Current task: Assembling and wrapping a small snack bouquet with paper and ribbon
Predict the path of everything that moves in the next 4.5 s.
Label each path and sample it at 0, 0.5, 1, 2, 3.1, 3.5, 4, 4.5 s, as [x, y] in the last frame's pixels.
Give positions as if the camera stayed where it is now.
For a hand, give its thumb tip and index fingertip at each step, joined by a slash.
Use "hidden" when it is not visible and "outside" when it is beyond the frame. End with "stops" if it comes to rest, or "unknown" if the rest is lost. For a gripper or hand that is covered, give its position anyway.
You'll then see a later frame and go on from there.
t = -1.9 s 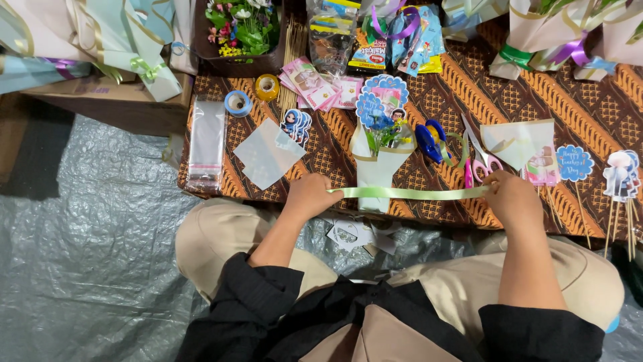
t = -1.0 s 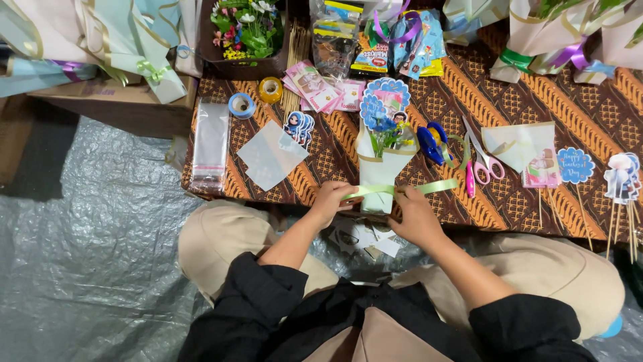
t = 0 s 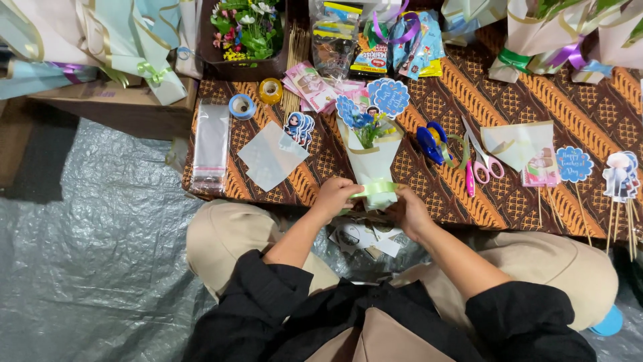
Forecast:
green ribbon roll with red core: hidden hidden [369, 200] [392, 177] [409, 170] [414, 171] [412, 179] [416, 175]
light green ribbon strip: [378, 188] [379, 191] [377, 192] [373, 194] [379, 175] [384, 181] stops
left hand: [364, 188]/[353, 198] [366, 193]/[352, 204] [382, 206]/[367, 202] [364, 206]/[359, 193] [364, 182]/[373, 181] [372, 183]/[380, 187] [374, 184]/[380, 192] [378, 186]/[385, 182]
right hand: [398, 191]/[393, 189] [401, 191]/[403, 168] [371, 206]/[370, 192] [399, 184]/[403, 167] [415, 183]/[412, 169] [417, 184]/[414, 168] [415, 190]/[413, 171] [415, 189]/[411, 174]

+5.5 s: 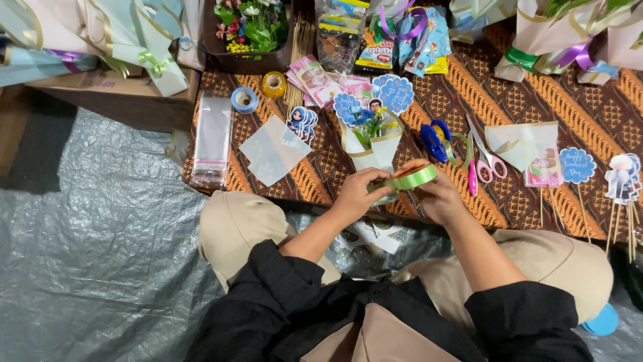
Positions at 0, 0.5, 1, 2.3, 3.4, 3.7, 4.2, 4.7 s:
green ribbon roll with red core: [415, 176] [414, 178] [414, 176] [422, 173] [400, 175] [392, 176] [379, 181] [368, 177]
left hand: [393, 186]/[392, 179] [390, 192]/[389, 186] [394, 191]/[391, 187] [397, 185]/[396, 181] [408, 188]/[399, 170] [394, 183]/[393, 181] [392, 185]/[377, 186] [382, 178]/[369, 182]
right hand: [416, 188]/[404, 166] [415, 189]/[400, 166] [418, 186]/[401, 165] [425, 183]/[403, 159] [405, 180]/[409, 151] [404, 189]/[399, 165] [405, 187]/[405, 174] [489, 170]/[501, 168]

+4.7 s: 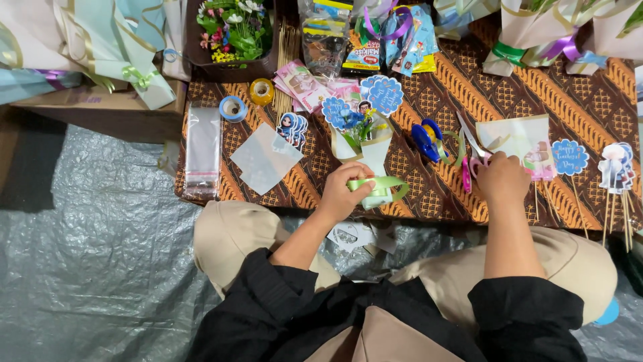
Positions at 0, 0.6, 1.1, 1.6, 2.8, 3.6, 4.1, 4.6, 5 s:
green ribbon roll with red core: [360, 183] [358, 179] [351, 168] [352, 167] [357, 171] [318, 149] [284, 126] [225, 96] [225, 95]
light green ribbon strip: [390, 185] [385, 179] [379, 172] [383, 173] [385, 182] [373, 193] stops
pink-handled scissors: [479, 152] [489, 153] [395, 213] [396, 208] [386, 207] [425, 182] stops
left hand: [374, 183]/[362, 188] [371, 183]/[356, 182] [361, 166]/[353, 173] [365, 167]/[351, 171] [370, 172]/[358, 175] [326, 153]/[319, 154] [294, 135]/[284, 132] [229, 106]/[220, 99] [239, 105]/[227, 98]
right hand: [482, 168]/[494, 166] [476, 172]/[498, 170] [416, 242]/[394, 256] [405, 228]/[396, 238] [384, 222]/[389, 234] [424, 198]/[439, 197] [426, 205]/[445, 198] [424, 191]/[445, 183] [436, 188]/[456, 178]

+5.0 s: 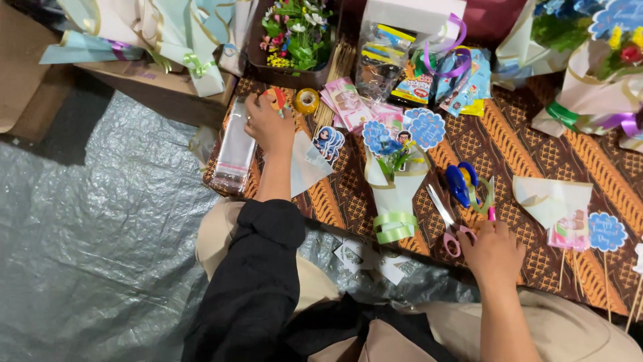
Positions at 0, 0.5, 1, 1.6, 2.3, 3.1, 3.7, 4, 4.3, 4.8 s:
light green ribbon strip: [395, 225] [395, 225] [393, 224] [390, 233] [391, 231] [392, 220] [391, 213] [392, 209] [397, 206] [396, 215]
pink-handled scissors: [450, 223] [459, 234] stops
left hand: [284, 112]/[276, 103] [381, 208]/[366, 209] [372, 240]/[368, 232] [352, 229]/[353, 216] [361, 222]/[370, 210] [369, 222]/[371, 202] [362, 206]/[364, 197] [366, 200]/[364, 194] [368, 203]/[369, 194] [383, 204]/[380, 199]
right hand: [461, 234]/[483, 229] [412, 232]/[419, 210] [420, 227]/[419, 214] [416, 244]/[410, 233] [416, 230]/[407, 221] [414, 222]/[408, 205] [413, 212]/[417, 207] [413, 214]/[420, 204] [428, 212]/[425, 203] [409, 208]/[407, 204]

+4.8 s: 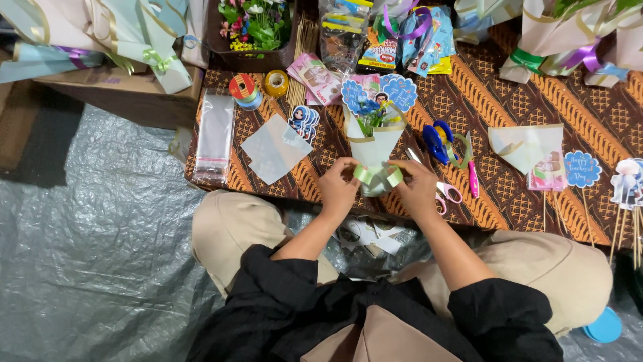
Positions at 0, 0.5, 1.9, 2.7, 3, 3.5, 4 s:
light green ribbon strip: [377, 178] [371, 177] [387, 171] [392, 171] [383, 170] [369, 177] [367, 174]
left hand: [362, 168]/[358, 164] [361, 179]/[365, 166] [374, 179]/[376, 170] [370, 176]/[374, 179] [373, 179]/[373, 180] [358, 170]/[371, 168] [365, 171]/[373, 168]
right hand: [388, 169]/[386, 165] [382, 173]/[383, 166] [401, 171]/[398, 165] [403, 159]/[403, 156] [381, 168]/[380, 165] [379, 180]/[375, 176] [379, 177]/[375, 171]

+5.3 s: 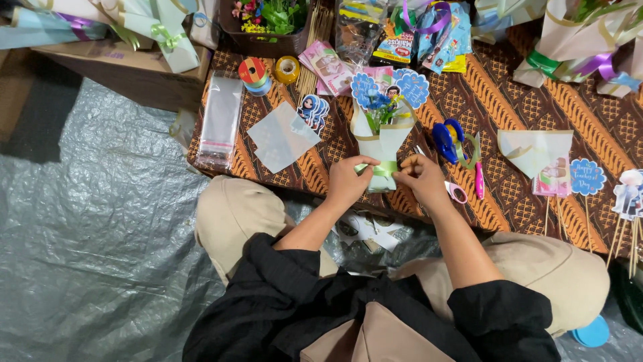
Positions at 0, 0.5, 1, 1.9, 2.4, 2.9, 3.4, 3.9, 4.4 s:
left hand: [370, 170]/[378, 166] [369, 169]/[378, 164] [372, 170]/[379, 164] [375, 172]/[379, 166] [382, 175]/[383, 165] [380, 186]/[384, 163] [376, 173]/[385, 164] stops
right hand: [392, 176]/[401, 168] [391, 175]/[401, 168] [397, 170]/[401, 166] [395, 179]/[399, 178] [391, 176]/[396, 166] [393, 169]/[389, 166] [397, 168]/[389, 169] [391, 165]/[391, 156] [393, 161]/[394, 155]

